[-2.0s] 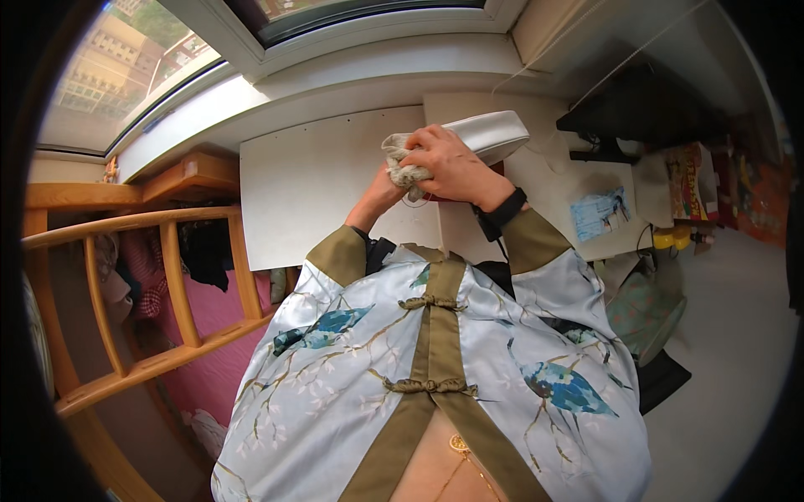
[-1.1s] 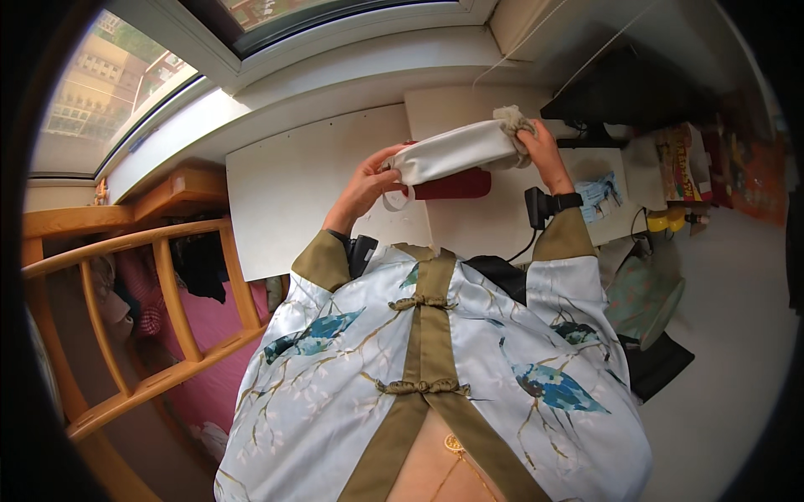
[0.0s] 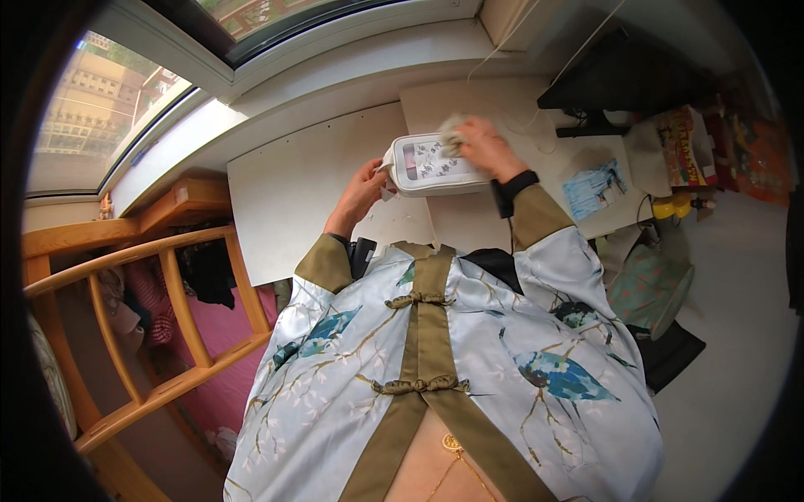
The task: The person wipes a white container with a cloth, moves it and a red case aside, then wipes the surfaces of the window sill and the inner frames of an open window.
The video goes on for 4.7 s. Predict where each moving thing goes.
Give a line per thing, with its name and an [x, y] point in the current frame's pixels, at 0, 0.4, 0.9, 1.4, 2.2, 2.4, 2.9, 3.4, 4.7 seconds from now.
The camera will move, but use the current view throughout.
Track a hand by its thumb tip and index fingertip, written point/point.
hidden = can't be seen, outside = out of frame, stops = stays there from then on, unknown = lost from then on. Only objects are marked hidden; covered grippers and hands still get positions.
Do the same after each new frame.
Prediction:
white zip container with clear top: [437, 163] [451, 163] [448, 166] [443, 163] [449, 114] [467, 98] [477, 96] [476, 92] [419, 108]
beige cloth: [451, 136] [525, 166] stops
white beaded blind cord: [584, 46] [584, 46] [584, 46] [584, 46] [624, 54] [629, 60] [603, 47] stops
left hand: [387, 173]/[393, 163] [409, 178]/[403, 161] [414, 183]/[403, 163] [402, 168]/[404, 169] [406, 120]/[409, 122] [427, 100]/[428, 103] [436, 89]/[431, 97] [439, 115]/[424, 100] [377, 135]/[379, 132]
right hand: [465, 146]/[456, 134] [526, 159]/[533, 150] [487, 168]/[491, 156] [491, 141]/[498, 135] [558, 139]/[556, 138] [569, 147]/[568, 148] [540, 138]/[547, 130] [516, 129]/[516, 121] [505, 110]/[509, 116]

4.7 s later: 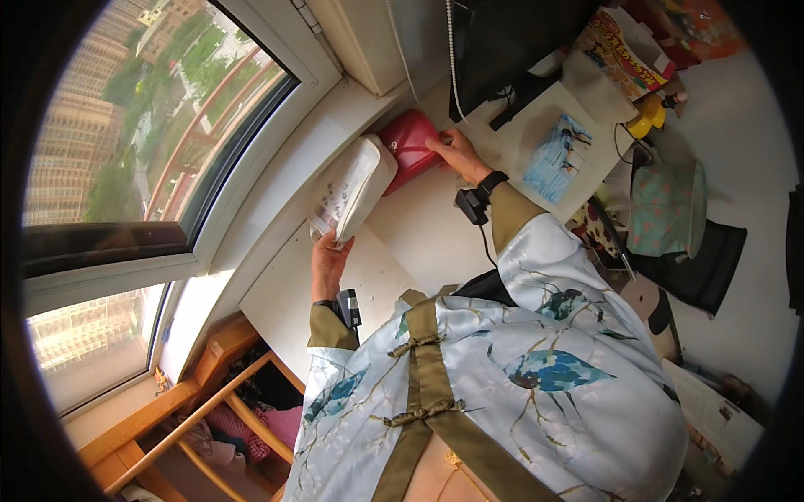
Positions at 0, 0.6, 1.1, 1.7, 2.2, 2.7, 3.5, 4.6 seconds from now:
red case: [408, 144] [427, 159] [410, 159] [396, 148] stops
blue plastic packet: [558, 158] [558, 158] [558, 158] [558, 158] [558, 158] [524, 139] [385, 163] [395, 139]
left hand: [333, 232]/[335, 225] [355, 192]/[355, 185] [369, 201]/[355, 202] [375, 182]/[367, 180] [350, 189]/[354, 189] [365, 196]/[375, 193] [352, 186]/[352, 168] [346, 184]/[348, 182]
right hand: [427, 142]/[437, 139] [471, 129]/[464, 135] [436, 151]/[451, 142] [419, 141]/[434, 132] [504, 139]/[508, 147] [546, 152]/[543, 158] [427, 139]/[428, 143] [464, 193]/[463, 184]

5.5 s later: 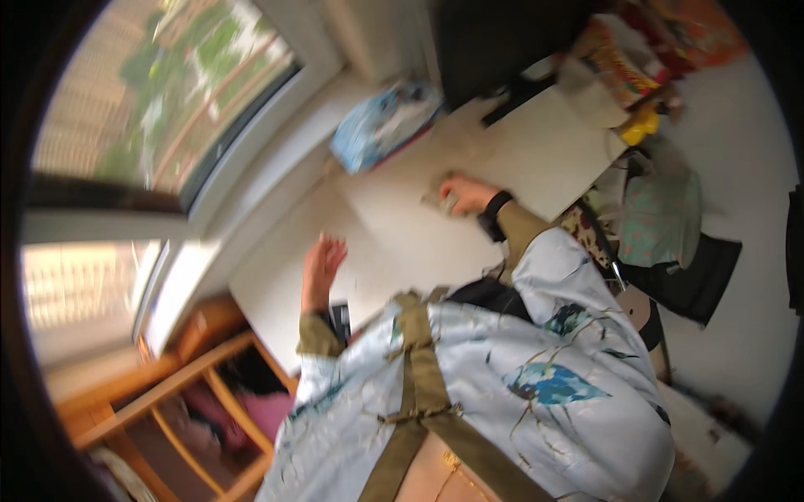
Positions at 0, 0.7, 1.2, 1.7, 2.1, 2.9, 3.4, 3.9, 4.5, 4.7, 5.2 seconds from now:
beige cloth: [441, 195] [350, 256] [311, 248] [293, 154] [299, 149] [266, 175] [225, 168] [213, 202] [330, 110] [330, 107] [277, 155]
white-framed window sash: [157, 100] [157, 100] [157, 100] [157, 100] [157, 100] [157, 100] [157, 100] [157, 100] [157, 100] [157, 100] [181, 124]
left hand: [322, 240]/[332, 241] [330, 256]/[351, 249] [285, 253]/[292, 250] [222, 206]/[225, 202] [233, 213]/[230, 205] [239, 204]/[235, 195] [200, 230]/[200, 226] [209, 228]/[211, 223] stops
right hand: [455, 212]/[443, 198] [354, 256]/[351, 248] [315, 220]/[322, 219] [291, 127]/[295, 125] [303, 156]/[292, 135] [277, 172]/[263, 170] [227, 174]/[226, 160] [225, 203]/[205, 200] [329, 80]/[321, 59] [327, 84]/[317, 60] [281, 180]/[260, 162]

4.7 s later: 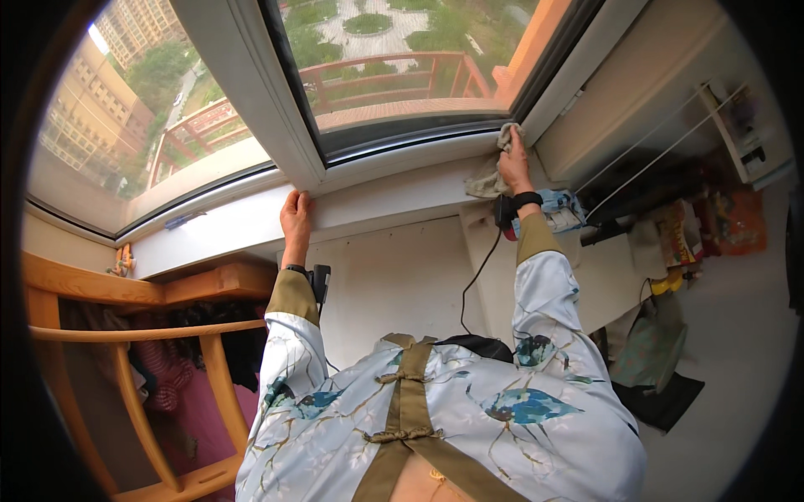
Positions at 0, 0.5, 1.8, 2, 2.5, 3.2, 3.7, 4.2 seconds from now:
beige cloth: [494, 168] [438, 179] [440, 352] [442, 376] [465, 393] [519, 398] [512, 401] [480, 343]
white-framed window sash: [408, 73] [393, 77] [424, 141] [441, 148] [523, 201] [634, 244] [628, 266] [604, 304]
left hand: [302, 195]/[306, 192] [302, 194]/[307, 193] [350, 291]/[354, 274] [366, 310]/[374, 293] [406, 342]/[426, 334] [448, 373]/[469, 373] [467, 372]/[477, 368] [488, 343]/[496, 331]
right hand: [505, 149]/[510, 125] [427, 202]/[417, 173] [462, 339]/[453, 332] [468, 352]/[458, 346] [451, 372]/[481, 330] [535, 374]/[541, 365] [534, 392]/[554, 383] [605, 409]/[602, 395]

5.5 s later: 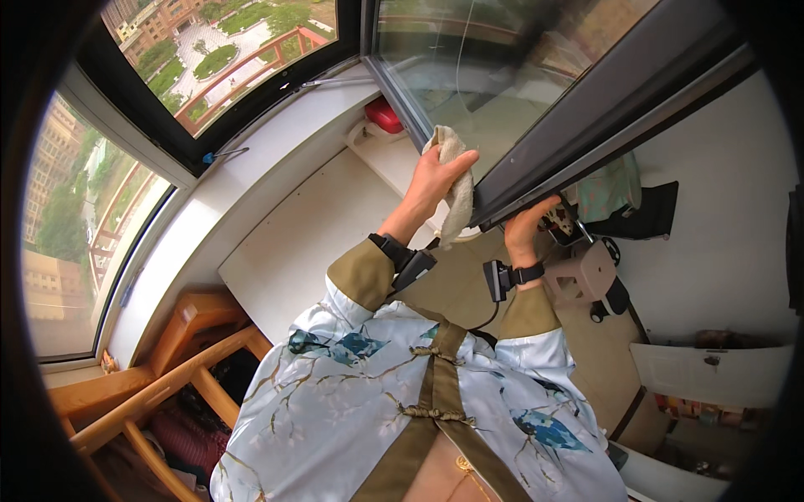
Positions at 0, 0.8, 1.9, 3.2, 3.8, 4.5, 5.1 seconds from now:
beige cloth: [455, 179] [455, 176] [453, 176] [490, 151] [507, 157] [471, 181] [473, 183]
white-framed window sash: [509, 88] hidden hidden [502, 76] [505, 71] [496, 76] [500, 76]
left hand: [469, 155]/[463, 161] [475, 149]/[467, 159] [476, 151]/[465, 166] [502, 164]/[504, 149] [513, 172]/[509, 154] [502, 158]/[490, 152] [504, 159]/[495, 159]

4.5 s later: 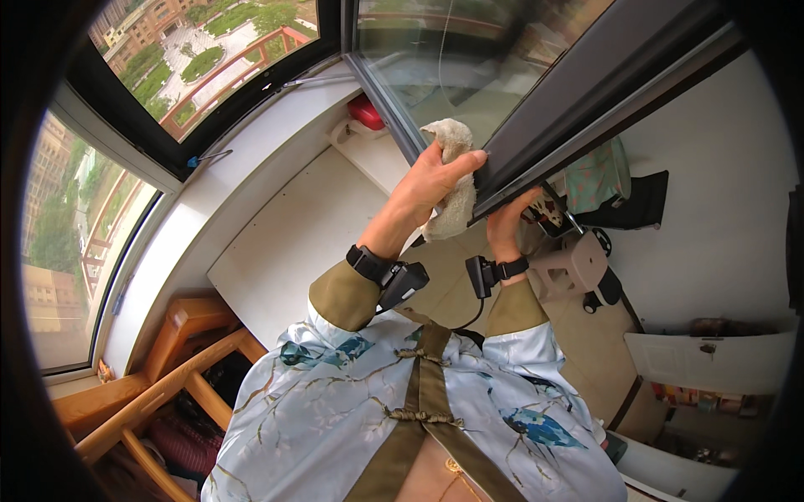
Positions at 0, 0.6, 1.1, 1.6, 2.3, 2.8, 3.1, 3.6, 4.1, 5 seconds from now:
beige cloth: [452, 176] [455, 177] [455, 178] [417, 166] [365, 110] [381, 125] [349, 72] [350, 83] [358, 66] [389, 132]
white-framed window sash: [477, 69] [481, 69] [487, 71] [507, 66] [524, 91] [509, 75] [510, 72] [516, 72] [513, 76] [505, 99]
left hand: [483, 152]/[472, 146] [485, 152]/[478, 153] [483, 162]/[471, 160] [414, 152]/[416, 153] [364, 102]/[354, 88] [381, 120]/[380, 105] [355, 67]/[352, 56] [350, 74]/[347, 63] [357, 79]/[365, 62] [385, 146]/[395, 126]
right hand: [541, 191]/[519, 159] [541, 190]/[523, 160] [541, 192]/[520, 164] [541, 200]/[537, 174] [557, 222]/[526, 191] [555, 210]/[506, 180] [550, 210]/[502, 186] [553, 218]/[504, 193] [554, 217]/[507, 191] [554, 207]/[546, 182]

